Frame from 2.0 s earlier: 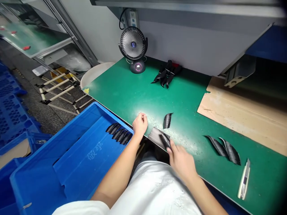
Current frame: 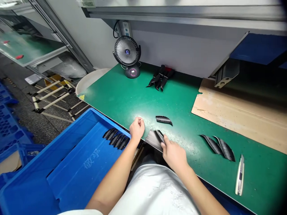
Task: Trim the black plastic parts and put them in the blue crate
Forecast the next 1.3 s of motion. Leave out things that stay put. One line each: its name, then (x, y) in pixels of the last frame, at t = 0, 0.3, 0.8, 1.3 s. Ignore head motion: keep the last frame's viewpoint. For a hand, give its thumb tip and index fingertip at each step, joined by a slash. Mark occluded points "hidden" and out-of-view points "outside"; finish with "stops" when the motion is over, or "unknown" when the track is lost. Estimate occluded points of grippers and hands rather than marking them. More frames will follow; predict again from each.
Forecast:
curved black plastic part: (160, 137) (161, 143) (156, 131) (180, 138)
curved black plastic part: (164, 120) (164, 120) (164, 120) (177, 120)
left hand: (142, 121)/(143, 121) (142, 121)/(143, 122) (143, 121)/(143, 122) (166, 120)/(166, 118)
right hand: (165, 146)/(166, 138) (165, 147)/(165, 139) (163, 145)/(164, 137) (187, 143)/(185, 138)

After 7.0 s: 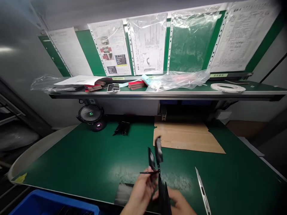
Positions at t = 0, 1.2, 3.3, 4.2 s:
white utility knife: (203, 192) (203, 192) hidden (169, 196)
curved black plastic part: (152, 159) (145, 165) (125, 192) (141, 171)
curved black plastic part: (159, 150) (169, 195) hidden (154, 168)
curved black plastic part: (161, 194) (178, 167) stops
curved black plastic part: (167, 200) (187, 165) stops
thin black plastic sprue: (152, 173) (158, 176) hidden hidden
left hand: (152, 170)/(152, 175) (150, 179)/(150, 177) (135, 199)/(136, 181) (136, 155)/(138, 162)
right hand: (169, 195)/(161, 188) (168, 202)/(155, 198) unknown

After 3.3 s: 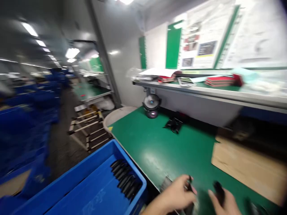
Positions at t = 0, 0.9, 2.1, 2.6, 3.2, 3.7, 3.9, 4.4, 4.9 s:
white utility knife: hidden outside outside (238, 212) outside outside outside outside outside
curved black plastic part: (189, 186) (227, 184) (226, 184) (217, 182) (217, 176) stops
curved black plastic part: hidden (231, 189) (231, 189) (231, 189) outside (217, 182) (220, 183) (229, 192) (221, 189)
left hand: (197, 201)/(196, 183) (211, 159)/(215, 168) (207, 159)/(215, 172) (204, 158)/(205, 164) (218, 172)/(220, 182) (202, 150)/(212, 164) (205, 151)/(215, 166) (212, 156)/(223, 177) (204, 153)/(212, 167)

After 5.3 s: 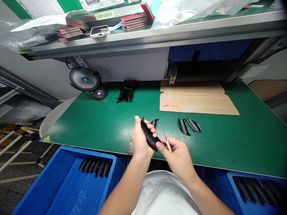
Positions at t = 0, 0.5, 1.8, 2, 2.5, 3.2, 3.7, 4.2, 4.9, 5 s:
white utility knife: (168, 145) (182, 148) (197, 149) (186, 152) (182, 148) (172, 155) (173, 156) (176, 156) (181, 148) (181, 150)
curved black plastic part: (150, 136) (142, 125) (145, 124) stops
curved black plastic part: (183, 126) (183, 126) (171, 145) (168, 143) (160, 141) (156, 145) (156, 146) (159, 144) (162, 140) (163, 140)
left hand: (138, 116)/(145, 123) (134, 113)/(138, 115) (175, 140)/(169, 134) (169, 134)/(161, 138) (146, 124)/(148, 138) (131, 127)/(140, 143) (131, 129)/(141, 146) (134, 129)/(143, 145) (143, 123)/(147, 138) (143, 123)/(146, 138)
right hand: (158, 144)/(158, 149) (176, 146)/(179, 156) (189, 151)/(189, 142) (177, 153)/(178, 145) (177, 150)/(172, 142) (166, 153)/(162, 140) (168, 153)/(160, 146) (172, 153)/(164, 148) (173, 145)/(169, 141) (180, 148)/(174, 141)

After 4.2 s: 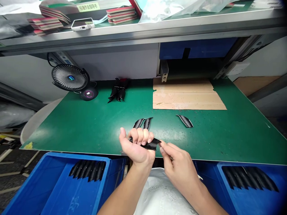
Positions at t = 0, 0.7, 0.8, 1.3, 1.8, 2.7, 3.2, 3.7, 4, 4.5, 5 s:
white utility knife: (168, 153) (172, 146) (172, 148) (170, 147) (168, 147) (188, 145) (178, 139) (197, 125) (182, 139) (170, 145) (171, 150)
curved black plastic part: (149, 144) (152, 139) (154, 139) (150, 137) (150, 137) (157, 137) (162, 130) (176, 124) stops
curved black plastic part: (185, 121) (185, 121) (185, 121) (185, 121) (185, 121) (185, 121) (185, 121) (187, 119) (161, 129) (150, 138) (150, 143)
left hand: (123, 129)/(134, 146) (134, 123)/(138, 138) (134, 123)/(138, 138) (129, 122)/(134, 139) (130, 123)/(135, 138) (148, 121)/(145, 132) (158, 118)/(155, 120) (166, 128)/(161, 123) (158, 114)/(158, 118) (130, 121)/(136, 137) (127, 127)/(136, 143)
right hand: (164, 151)/(156, 146) (165, 143)/(161, 139) (172, 145)/(165, 139) (165, 147)/(161, 135) (164, 147)/(159, 138) (177, 139)/(176, 134) (170, 136)/(170, 136) (196, 124)/(196, 124) (175, 133)/(172, 132) (164, 146)/(159, 133) (163, 148)/(159, 152)

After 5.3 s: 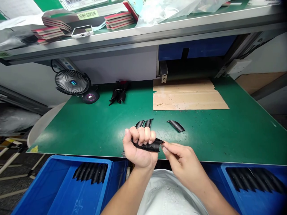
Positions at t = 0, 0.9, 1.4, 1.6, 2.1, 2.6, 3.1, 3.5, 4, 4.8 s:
white utility knife: (170, 151) (175, 148) (187, 137) (200, 135) (195, 141) stops
curved black plastic part: (140, 124) (140, 124) (140, 124) (135, 129) (146, 160) (131, 156) (125, 152) (127, 154) (119, 154) (117, 153)
curved black plastic part: (150, 145) (154, 142) (177, 127) stops
left hand: (128, 129)/(136, 145) (135, 124)/(139, 138) (157, 144)/(156, 142) (147, 137)/(145, 135) (150, 156)/(152, 158) (115, 145)/(117, 144) (113, 143)/(114, 142) (113, 143)/(115, 143) (112, 144)/(114, 143) (110, 144)/(112, 144)
right hand: (165, 150)/(165, 159) (169, 150)/(166, 141) (181, 136)/(183, 133) (193, 135)/(202, 129) (161, 158)/(154, 148) (146, 151)/(143, 145) (143, 147)/(140, 142) (139, 147)/(136, 141) (137, 149)/(134, 143) (144, 150)/(134, 146)

